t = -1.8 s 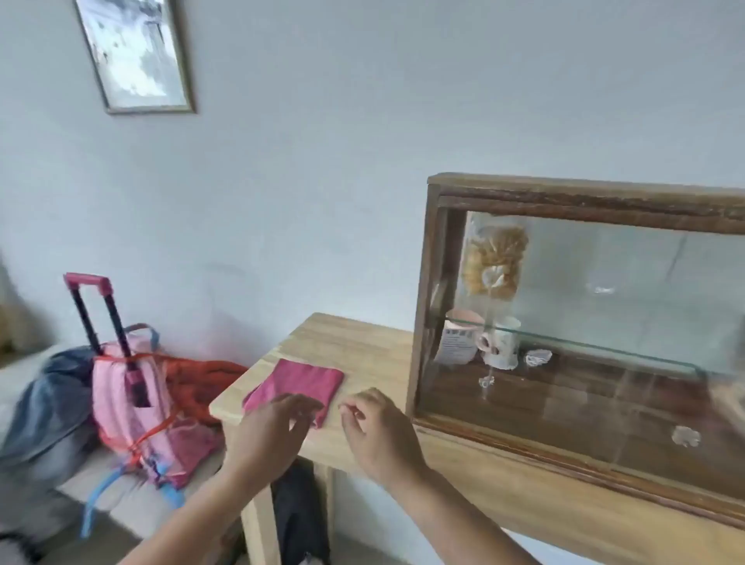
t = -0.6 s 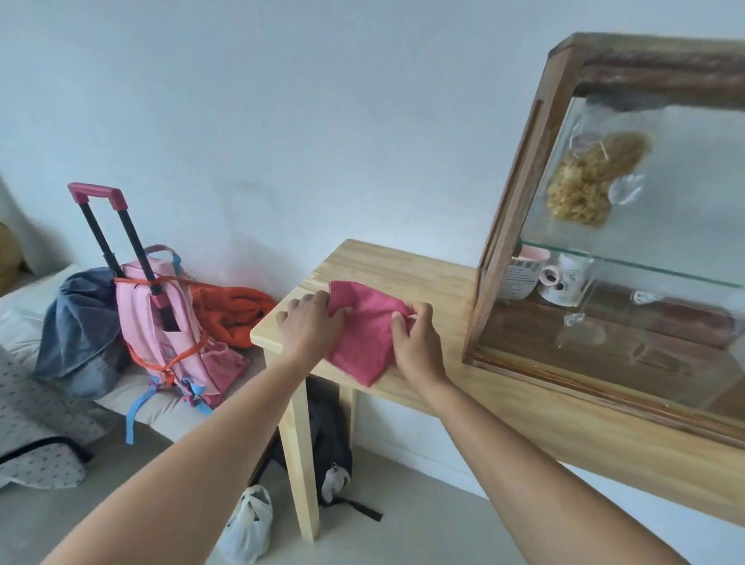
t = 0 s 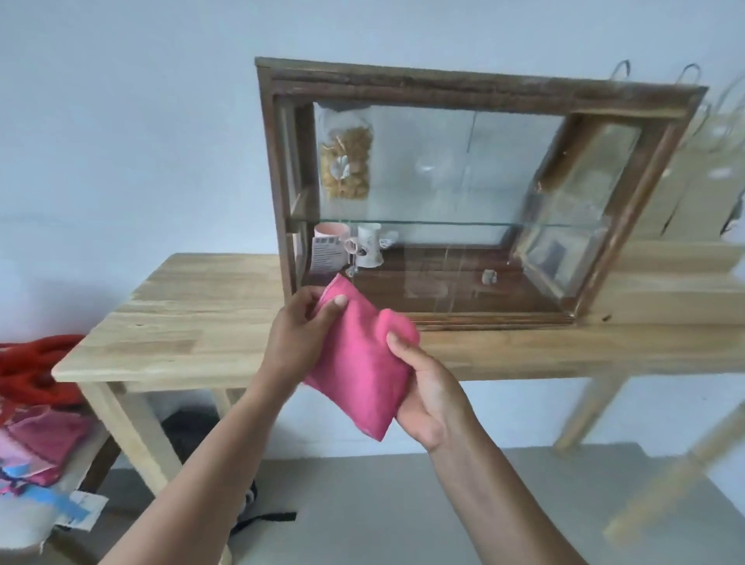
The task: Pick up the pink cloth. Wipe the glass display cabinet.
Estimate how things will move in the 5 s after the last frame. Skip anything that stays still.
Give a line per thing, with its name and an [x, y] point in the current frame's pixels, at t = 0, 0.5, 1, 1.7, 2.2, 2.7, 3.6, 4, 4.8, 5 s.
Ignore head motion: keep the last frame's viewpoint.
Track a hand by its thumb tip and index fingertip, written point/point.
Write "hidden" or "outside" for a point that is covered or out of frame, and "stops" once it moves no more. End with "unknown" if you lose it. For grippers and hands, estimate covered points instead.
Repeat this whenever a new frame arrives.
pink cloth: [362, 356] [496, 237] [465, 159] [374, 159] [317, 145] [325, 297] [390, 271] [344, 268] [317, 204] [320, 292]
left hand: [340, 295]/[338, 302] [378, 209]/[374, 183] [295, 123]/[285, 62] [280, 120]/[257, 72] [260, 129]/[258, 100] [297, 168]/[267, 139] [296, 171]/[267, 149] [298, 169]/[267, 144] [258, 154]/[277, 150] [270, 155]/[274, 136]
right hand: [383, 334]/[369, 326] [519, 213]/[509, 210] [439, 179]/[444, 150] [354, 187]/[357, 150] [305, 183]/[295, 140] [347, 325]/[324, 306] [396, 297]/[373, 266] [353, 293]/[324, 268] [302, 244]/[294, 204] [332, 321]/[311, 296]

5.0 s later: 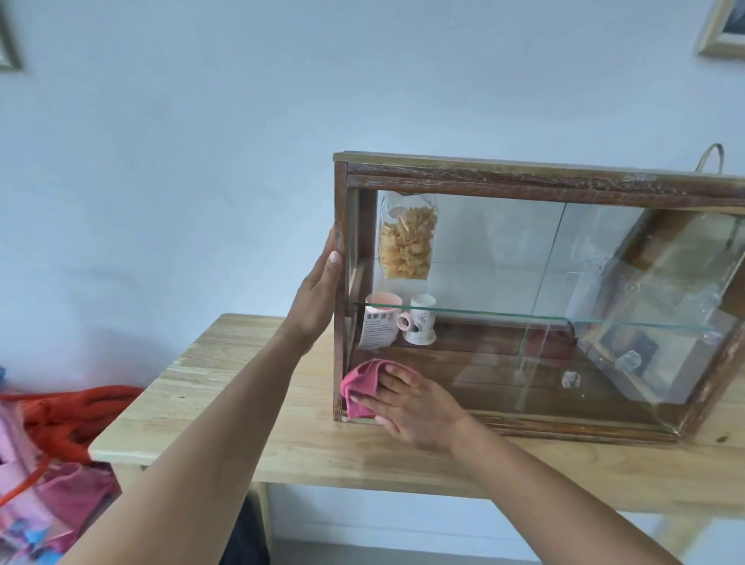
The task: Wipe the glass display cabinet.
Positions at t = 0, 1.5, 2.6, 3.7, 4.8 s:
pink cloth: [371, 382] [405, 362] [537, 233] [389, 373] [508, 274]
left hand: [337, 245]/[341, 223] [367, 283]/[349, 247] [339, 260]/[343, 245] [334, 255]/[342, 239] [333, 260]/[342, 248]
right hand: [382, 414]/[360, 383] [406, 392]/[393, 355] [505, 260]/[526, 217] [399, 403]/[374, 374] [480, 302]/[486, 262]

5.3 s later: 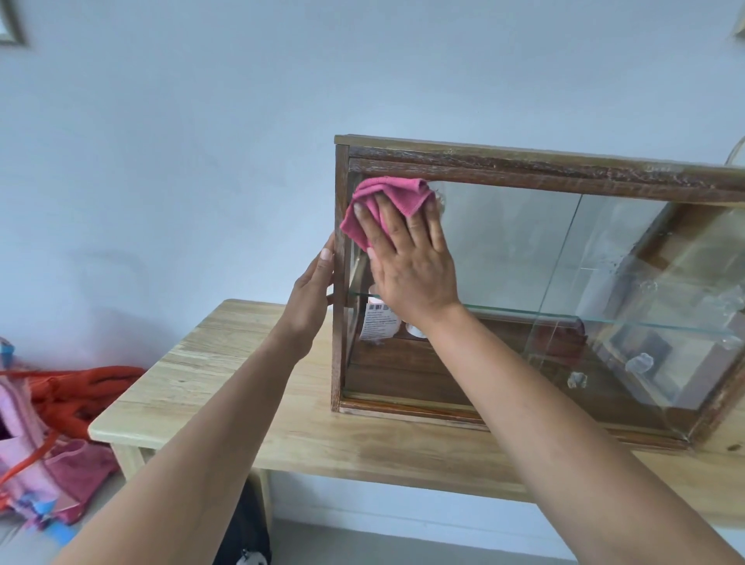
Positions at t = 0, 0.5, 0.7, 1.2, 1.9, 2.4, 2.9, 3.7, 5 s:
pink cloth: [385, 209] [362, 380] [392, 385] [529, 277] [461, 227] [370, 134] [592, 164] outside [731, 237]
left hand: [330, 243]/[344, 229] [340, 253]/[339, 236] [340, 253]/[337, 237] [338, 253]/[337, 240] [341, 251]/[341, 240] [344, 249]/[341, 235] [343, 252]/[335, 239] [579, 197]/[584, 141] [547, 247]/[563, 207]
right hand: [371, 243]/[367, 200] [395, 416]/[362, 385] [422, 419]/[391, 390] [490, 308]/[511, 262] [440, 261]/[448, 216] [382, 181]/[353, 136] [547, 201]/[581, 154] outside [670, 257]/[702, 219]

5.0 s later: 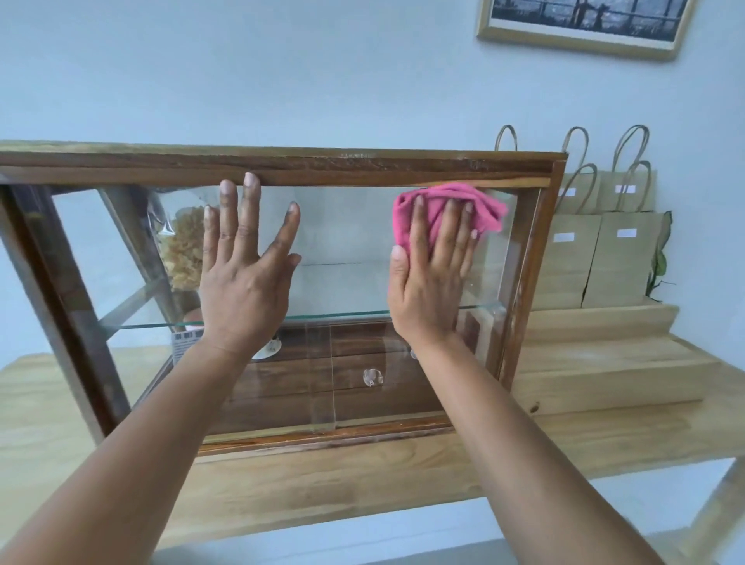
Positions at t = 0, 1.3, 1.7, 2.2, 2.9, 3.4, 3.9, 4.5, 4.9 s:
pink cloth: [446, 215] [341, 410] [458, 391] [376, 338] [411, 372] [378, 360] [366, 305] [446, 219] [410, 219]
left hand: [287, 246]/[288, 202] [311, 288]/[286, 237] [309, 287]/[286, 239] [307, 288]/[286, 240] [307, 291]/[287, 241] [308, 293]/[286, 243] [307, 293]/[287, 241] [293, 294]/[285, 242] [295, 295]/[285, 243]
right hand: [401, 242]/[425, 201] [352, 442]/[326, 414] [461, 418]/[440, 388] [362, 373]/[356, 335] [412, 400]/[393, 369] [379, 388]/[364, 357] [347, 337]/[349, 294] [405, 242]/[431, 205] [393, 254]/[397, 207]

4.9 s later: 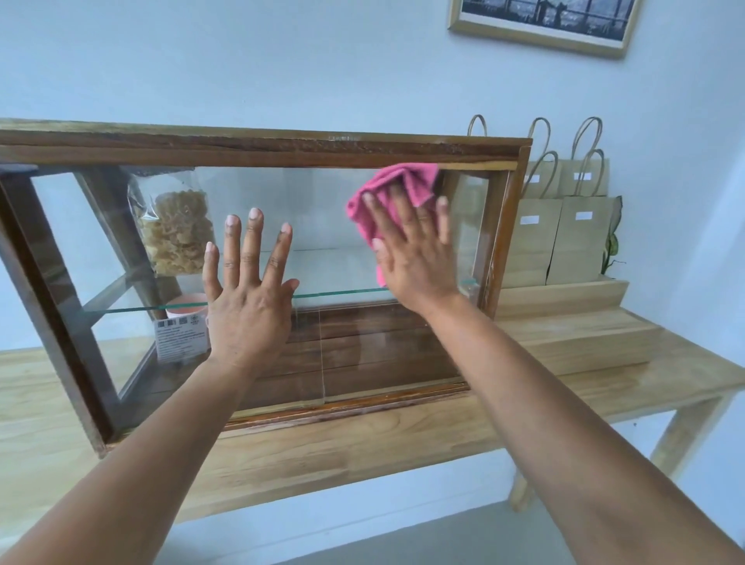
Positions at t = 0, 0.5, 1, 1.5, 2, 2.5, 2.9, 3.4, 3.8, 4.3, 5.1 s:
pink cloth: [392, 200] [467, 277] [475, 293] [459, 378] [369, 402] [441, 381] [302, 396] [305, 267] [297, 272] [299, 381] [491, 190]
left hand: [284, 275]/[275, 224] [284, 302]/[265, 255] [290, 320]/[270, 273] [290, 321]/[271, 274] [291, 321]/[272, 274] [290, 321]/[276, 274] [274, 324]/[269, 274] [225, 301]/[204, 252] [227, 300]/[204, 251] [225, 299]/[202, 248] [284, 267]/[268, 218]
right hand: [377, 234]/[380, 189] [449, 294]/[461, 260] [449, 319]/[470, 282] [449, 397]/[453, 374] [342, 423]/[344, 390] [433, 391]/[429, 382] [304, 399]/[299, 390] [307, 295]/[283, 263] [317, 296]/[278, 270] [328, 395]/[284, 388] [464, 216]/[484, 179]

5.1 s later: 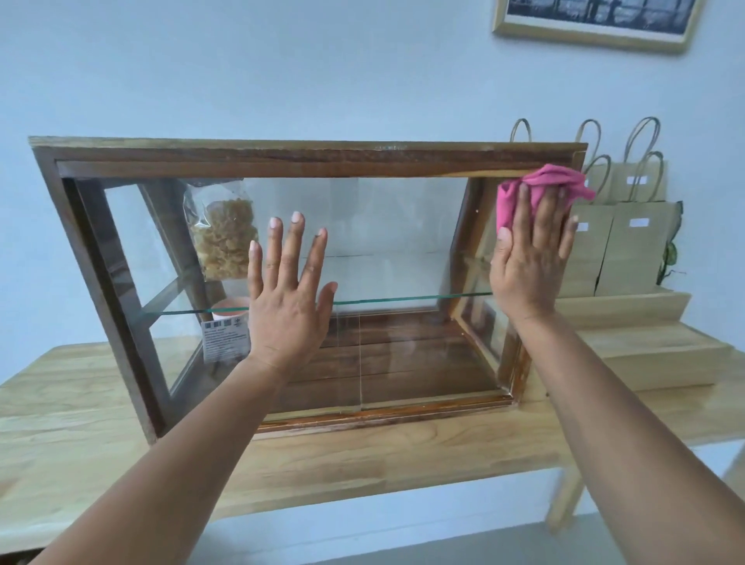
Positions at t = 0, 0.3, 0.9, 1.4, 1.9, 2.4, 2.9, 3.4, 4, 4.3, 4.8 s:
pink cloth: [540, 197] [507, 329] [374, 291] [474, 203] [504, 248] [344, 373] [344, 322] [353, 398] [485, 386] [413, 395] [496, 363]
left hand: [327, 274]/[313, 226] [323, 276]/[307, 229] [325, 288]/[309, 239] [323, 287]/[307, 238] [303, 293]/[273, 244] [287, 313]/[258, 268] [280, 317]/[259, 272] [281, 315]/[260, 270] [342, 311]/[327, 261] [361, 288]/[349, 235] [376, 284]/[358, 232]
right hand: [511, 224]/[533, 186] [484, 347]/[508, 312] [368, 325]/[355, 291] [445, 228]/[467, 188] [476, 274]/[489, 234] [370, 398]/[336, 377] [342, 346]/[332, 323] [345, 426]/[334, 406] [479, 408]/[475, 400] [402, 418]/[400, 411] [499, 380]/[486, 375]

